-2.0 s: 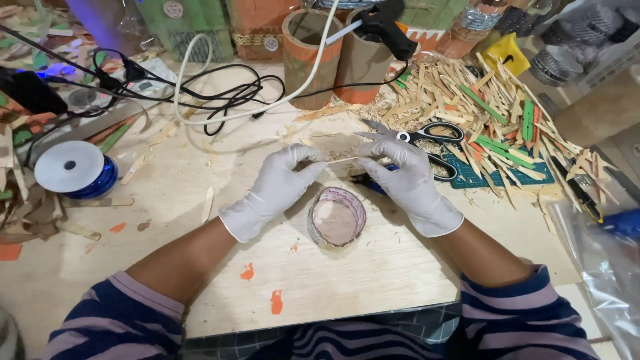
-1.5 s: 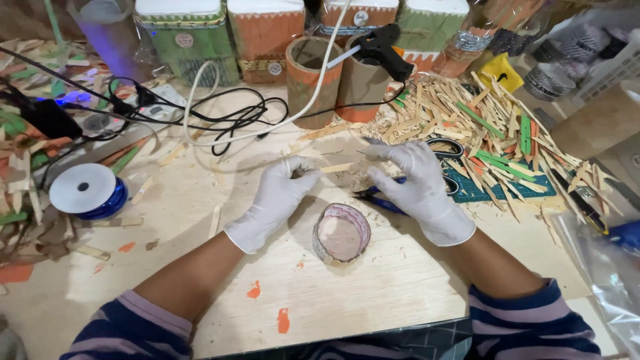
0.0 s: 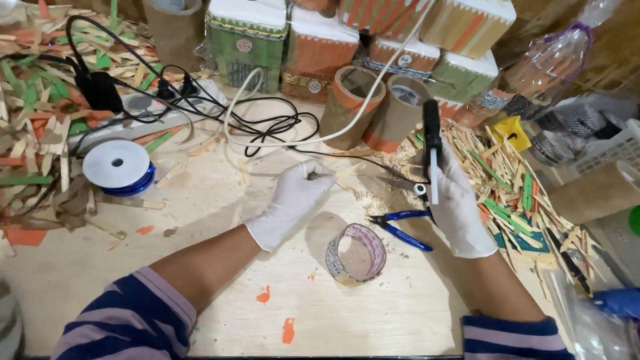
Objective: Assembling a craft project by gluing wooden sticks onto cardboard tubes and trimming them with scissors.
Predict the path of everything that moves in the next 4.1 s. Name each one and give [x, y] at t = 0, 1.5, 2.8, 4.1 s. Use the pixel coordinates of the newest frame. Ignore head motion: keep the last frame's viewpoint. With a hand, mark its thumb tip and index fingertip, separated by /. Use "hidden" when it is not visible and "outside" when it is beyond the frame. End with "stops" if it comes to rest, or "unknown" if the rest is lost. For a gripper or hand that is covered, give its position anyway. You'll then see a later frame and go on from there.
black hot glue gun: [432, 135] [385, 186] [381, 190] [427, 137]
short pointed wooden stick: [338, 181] [339, 175] [339, 176] [344, 169]
right hand: [429, 172]/[435, 137] [385, 193]/[392, 181] [377, 198]/[391, 191] [427, 162]/[444, 134]

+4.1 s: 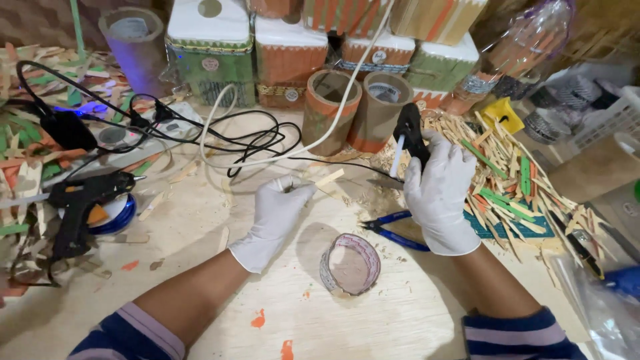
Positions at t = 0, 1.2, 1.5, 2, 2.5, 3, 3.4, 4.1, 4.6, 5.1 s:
black hot glue gun: [411, 135] [391, 84] [395, 87] stops
cardboard ring clad with wooden sticks: [350, 264] [350, 264] [350, 264] [350, 264] [365, 265] [346, 207] stops
short pointed wooden stick: [328, 179] [329, 177] [333, 177] [400, 186] [424, 172] [373, 209] [352, 222] stops
left hand: [316, 187]/[312, 190] [314, 186]/[314, 186] [314, 187]/[314, 188] [352, 198]/[347, 212] [348, 284]/[348, 275] [366, 230]/[357, 225] [369, 226]/[364, 223] [366, 229]/[365, 222] [359, 230]/[361, 218] [359, 231]/[361, 218]
right hand: [411, 163]/[424, 133] [390, 103]/[397, 74] [354, 182]/[353, 168] [392, 172]/[394, 174] [433, 175]/[440, 170] [388, 213]/[393, 202] [365, 226]/[371, 209] [362, 230]/[373, 204] [367, 226]/[377, 198] [366, 228]/[377, 199]

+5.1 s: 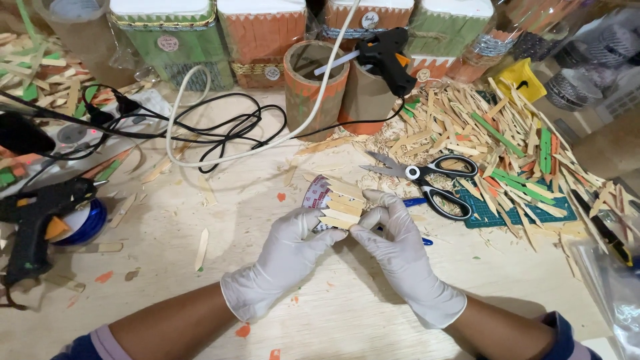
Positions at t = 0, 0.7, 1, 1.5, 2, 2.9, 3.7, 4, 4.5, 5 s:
cardboard ring clad with wooden sticks: [334, 204] [334, 204] [334, 204] [334, 205] [334, 206] [336, 207] [341, 217] [343, 217] [349, 225] [349, 250]
short pointed wooden stick: [336, 222] [335, 221] [335, 221] [333, 222] [333, 223] [334, 223] [341, 248] [342, 249] [336, 255] [329, 261]
left hand: [344, 233]/[347, 218] [341, 227]/[346, 215] [338, 226]/[342, 221] [336, 225]/[342, 215] [341, 223]/[339, 230] [358, 240]/[348, 232] [334, 249]/[325, 238] [339, 252]/[329, 237] [334, 257]/[334, 247] [339, 285]/[348, 259]
right hand: [353, 229]/[366, 193] [352, 229]/[364, 197] [355, 229]/[359, 216] [354, 232]/[359, 230] [340, 236]/[348, 231] [342, 234]/[348, 224] [347, 258]/[356, 220] [347, 260]/[364, 221] [388, 193]/[377, 203] [375, 281]/[352, 224]

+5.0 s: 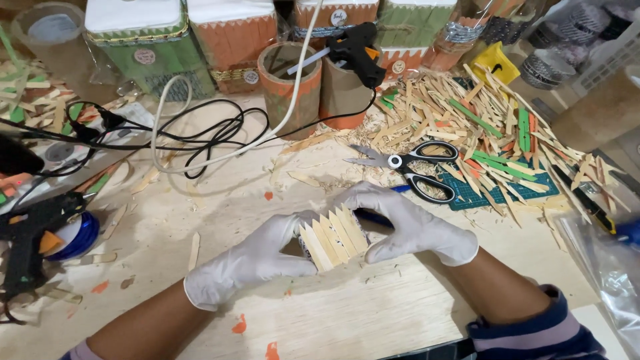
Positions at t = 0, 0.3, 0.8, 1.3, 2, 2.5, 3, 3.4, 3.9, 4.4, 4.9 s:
cardboard ring clad with wooden sticks: [334, 238] [331, 232] [336, 267] [330, 268] stops
short pointed wooden stick: [305, 180] [305, 180] [305, 180] [305, 180] [303, 195] [333, 231] [338, 230] [331, 214] [308, 199] [276, 179] [280, 182]
left hand: [325, 272]/[334, 247] [342, 256]/[332, 258] [350, 321]/[335, 287] [297, 197]/[297, 178] [293, 192]/[295, 188] [308, 216]/[318, 211] [317, 222]/[323, 215] [324, 219]/[326, 200] [308, 200]/[304, 196] [281, 187]/[286, 185] [286, 191]/[290, 186]
right hand: [359, 265]/[336, 213] [382, 174]/[359, 166] [390, 155]/[385, 145] [407, 149]/[399, 143] [379, 164]/[378, 160] [337, 225]/[348, 219] [334, 220]/[351, 213] [338, 208]/[350, 203] [342, 177]/[354, 167] [317, 81]/[374, 61] [355, 67]/[376, 42]

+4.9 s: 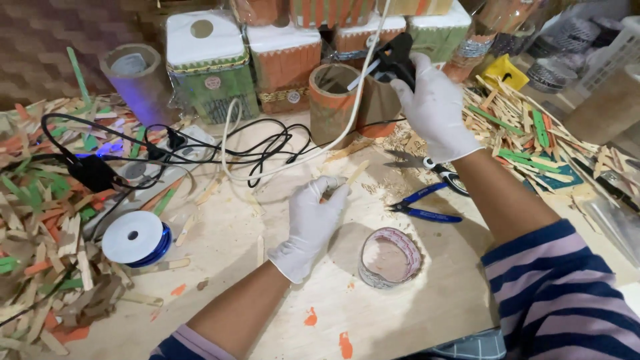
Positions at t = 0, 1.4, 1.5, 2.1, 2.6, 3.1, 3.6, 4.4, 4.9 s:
black hot glue gun: [396, 60] [382, 168] stops
short pointed wooden stick: [355, 174] [330, 161] [330, 161] [336, 163] stops
left hand: [344, 190]/[348, 186] [332, 176]/[332, 176] [332, 177]/[331, 176] [334, 179]/[333, 178] [341, 176]/[339, 179] [339, 177]/[337, 179] stops
right hand: [396, 79]/[412, 57] [382, 178]/[386, 169] [381, 179]/[385, 171] [380, 180]/[382, 171] [378, 172]/[379, 164] [379, 177]/[380, 169] [379, 177]/[383, 171] [379, 177]/[378, 171] [378, 178]/[376, 169]

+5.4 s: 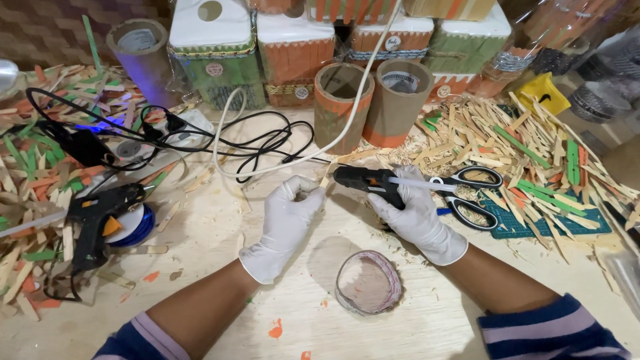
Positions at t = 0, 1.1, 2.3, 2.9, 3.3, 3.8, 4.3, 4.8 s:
black hot glue gun: [372, 184] [433, 107] [410, 86] stops
cardboard ring clad with wooden sticks: [368, 283] [368, 283] [368, 283] [368, 283] [371, 284] [351, 223] stops
short pointed wooden stick: [328, 173] [326, 173] [356, 198] [367, 218] [423, 170] [402, 195] [361, 229] [357, 232]
left hand: [324, 192]/[322, 193] [319, 188]/[317, 189] [354, 213]/[354, 206] [360, 237]/[362, 231] [377, 350]/[367, 295] [362, 244]/[360, 216] [368, 247]/[368, 225] [370, 248]/[371, 229]
right hand: [370, 193]/[369, 185] [427, 130]/[446, 112] [363, 212]/[366, 199] [359, 234]/[361, 224] [416, 183]/[414, 177] [402, 208]/[411, 195] [368, 241]/[376, 227] [361, 250]/[371, 229]

